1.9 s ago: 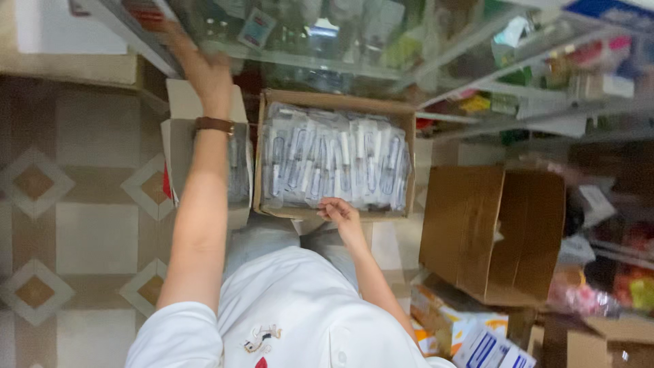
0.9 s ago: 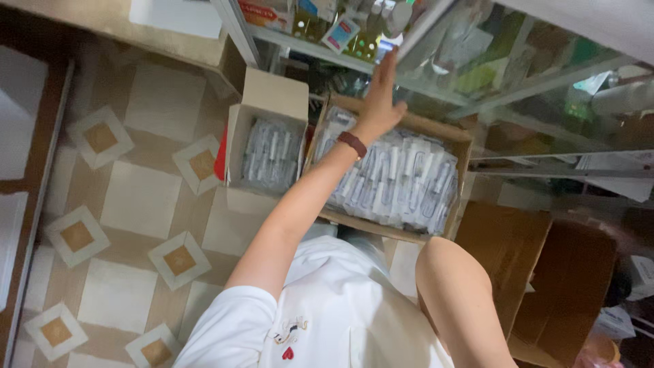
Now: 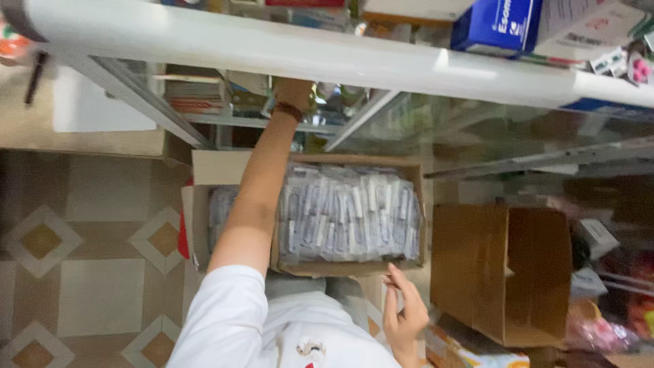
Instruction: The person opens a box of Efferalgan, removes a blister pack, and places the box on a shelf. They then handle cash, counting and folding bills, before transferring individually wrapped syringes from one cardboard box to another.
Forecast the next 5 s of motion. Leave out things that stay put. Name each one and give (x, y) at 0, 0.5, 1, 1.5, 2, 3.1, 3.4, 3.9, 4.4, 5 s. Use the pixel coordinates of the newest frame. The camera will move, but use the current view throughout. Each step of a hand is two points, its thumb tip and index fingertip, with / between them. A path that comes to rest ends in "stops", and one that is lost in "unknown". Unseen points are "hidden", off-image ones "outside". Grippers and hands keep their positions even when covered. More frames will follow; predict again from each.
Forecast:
pink and white Efferalgan box: hidden hidden (377, 287) (386, 329) (379, 332) (371, 336) (364, 339) (370, 332) (380, 330) (380, 340)
left hand: (307, 82)/(308, 69) (307, 74)/(302, 63) (355, 295)/(358, 274) (345, 339)/(356, 310) (339, 345)/(344, 306) (331, 337)/(341, 304) (324, 330)/(335, 297) (345, 355)/(354, 318) (367, 358)/(373, 304) (383, 359)/(386, 316)
right hand: (393, 287)/(395, 272) (373, 296)/(370, 286) (391, 313)/(399, 270) (409, 349)/(422, 302) (406, 350)/(408, 311) (413, 354)/(402, 322) outside/(394, 333) (393, 333)/(389, 296) (387, 352)/(378, 322) (407, 362)/(413, 345)

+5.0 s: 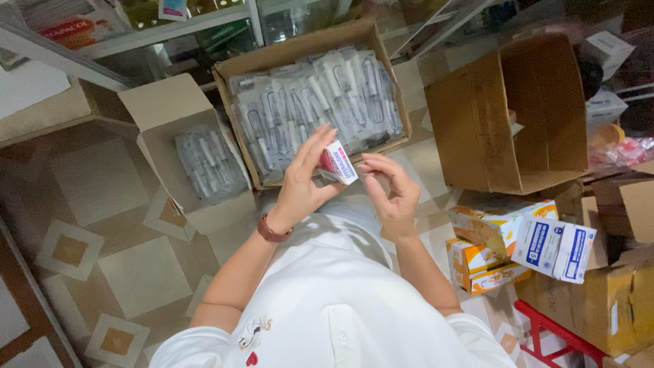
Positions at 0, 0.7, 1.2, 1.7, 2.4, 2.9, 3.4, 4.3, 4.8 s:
pink and white Efferalgan box: (336, 164) (319, 152) (336, 167) (338, 167) (337, 164) (326, 154) (320, 156) (325, 160) (323, 163)
pink and white blister pack: hidden hidden hidden hidden hidden hidden (350, 156) (358, 155) (363, 155)
left hand: (346, 184)/(333, 134) (330, 172)/(339, 138) (340, 186)/(335, 138) (341, 187)/(337, 142) (342, 188)/(327, 164) (333, 177)/(343, 155) (327, 175)/(321, 137) (336, 181)/(328, 139) (337, 182)/(333, 145)
right hand: (367, 179)/(369, 161) (344, 172)/(350, 160) (358, 172)/(352, 165) (335, 187)/(350, 144) (362, 191)/(356, 185) (350, 173)/(350, 165) (370, 167)/(371, 164) (378, 155)/(376, 152) (383, 155)/(382, 153)

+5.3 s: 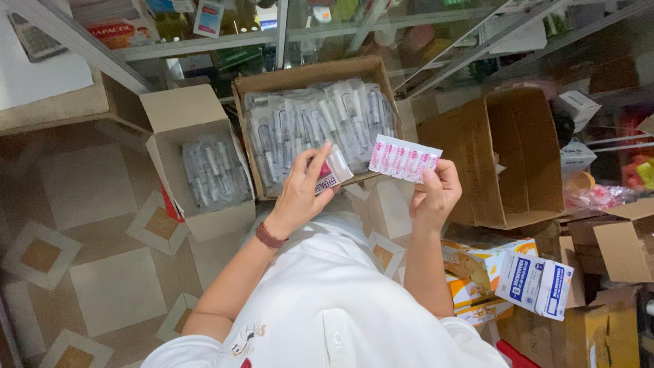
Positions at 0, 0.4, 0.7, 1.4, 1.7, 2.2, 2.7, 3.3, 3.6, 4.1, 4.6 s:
pink and white Efferalgan box: (327, 170) (328, 174) (325, 174) (325, 172) (324, 170) (322, 174) (327, 172) outside outside outside outside
pink and white blister pack: (405, 159) (396, 184) (394, 182) (359, 186) (358, 186) (349, 194) (363, 171) (347, 168) (350, 167) (356, 163) (368, 158)
left hand: (335, 188)/(326, 144) (340, 191)/(331, 155) (335, 188)/(315, 144) (331, 192)/(325, 152) (331, 189)/(327, 159) (330, 191)/(325, 154) (326, 187)/(321, 154) (223, 10)/outside outside outside outside
right hand: (429, 171)/(430, 166) (416, 176)/(414, 168) (400, 171)/(403, 167) (345, 181)/(347, 162) (344, 179)/(346, 164) (332, 186)/(338, 167) (351, 164)/(353, 149) (344, 157)/(344, 144) (347, 154)/(345, 144) (356, 147)/(355, 140) (384, 143)/(373, 134)

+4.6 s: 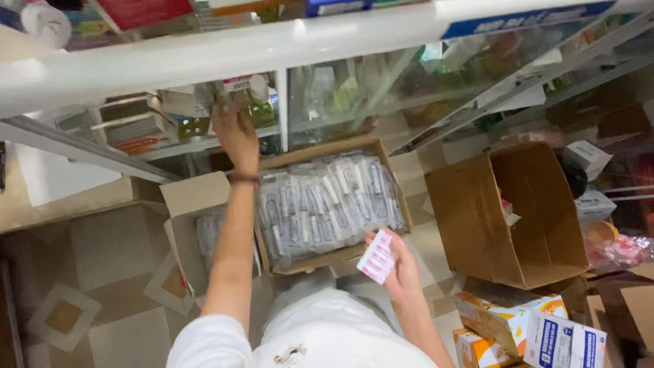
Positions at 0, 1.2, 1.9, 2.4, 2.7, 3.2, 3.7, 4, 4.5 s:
pink and white blister pack: (378, 256) outside outside outside outside outside hidden hidden hidden
left hand: (245, 118)/(241, 102) (501, 241)/(499, 232) (487, 208)/(484, 202) (500, 181)/(496, 174) (534, 152)/(529, 146) (523, 138)/(518, 130) (394, 133)/(389, 127) (292, 104)/(285, 101) (269, 72)/(260, 70)
right hand: (393, 240)/(382, 229) outside outside unknown

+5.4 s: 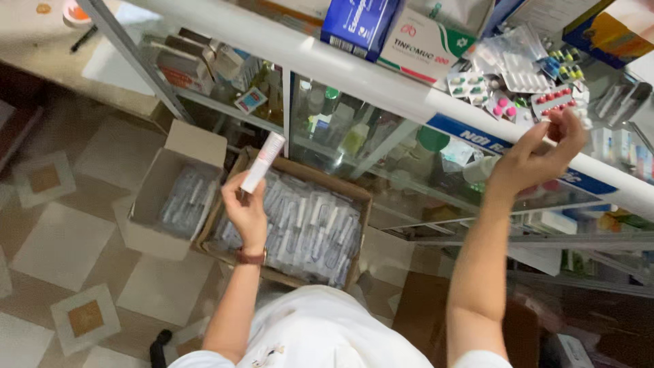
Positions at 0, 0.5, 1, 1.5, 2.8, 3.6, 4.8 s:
pink and white Efferalgan box: (263, 163) (349, 296) (378, 341) (358, 313) (371, 311) (352, 295) (237, 161)
left hand: (261, 184)/(247, 179) (338, 312)/(324, 302) outside/(354, 332) (378, 344)/(326, 321) (334, 332)/(330, 277) (312, 314)/(312, 282) (234, 180)/(223, 174)
right hand: (539, 133)/(556, 122) (364, 310)/(385, 252) (388, 331)/(376, 271) (393, 333)/(372, 286) (411, 339)/(404, 282) (376, 312)/(387, 289) (354, 283)/(353, 265)

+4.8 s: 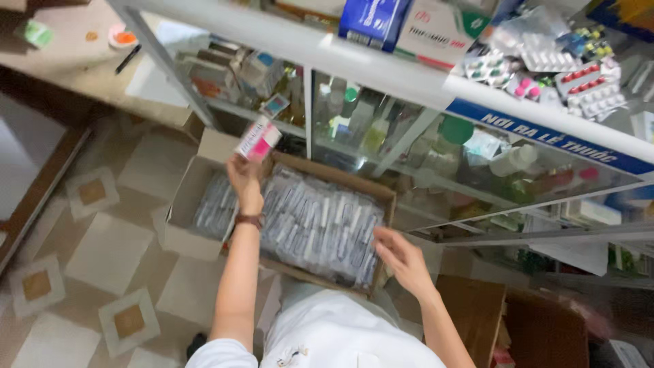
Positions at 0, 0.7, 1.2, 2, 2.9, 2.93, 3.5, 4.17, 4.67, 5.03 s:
sliding glass cabinet door: (460, 176) (460, 176) (460, 176) (486, 200) (395, 154) (393, 153) (383, 149) (375, 143) stops
left hand: (257, 157)/(246, 152) (281, 79)/(274, 73) (317, 199)/(314, 186) (462, 299)/(467, 289) (460, 304)/(462, 295) (460, 304)/(462, 295) (471, 308)/(474, 298) outside outside outside
right hand: (379, 247)/(377, 230) (369, 237)/(370, 227) (494, 222)/(532, 218) (544, 245)/(606, 231) (451, 210)/(499, 166) (447, 209)/(494, 164) (464, 226)/(483, 186) (486, 346)/(479, 332) outside unknown

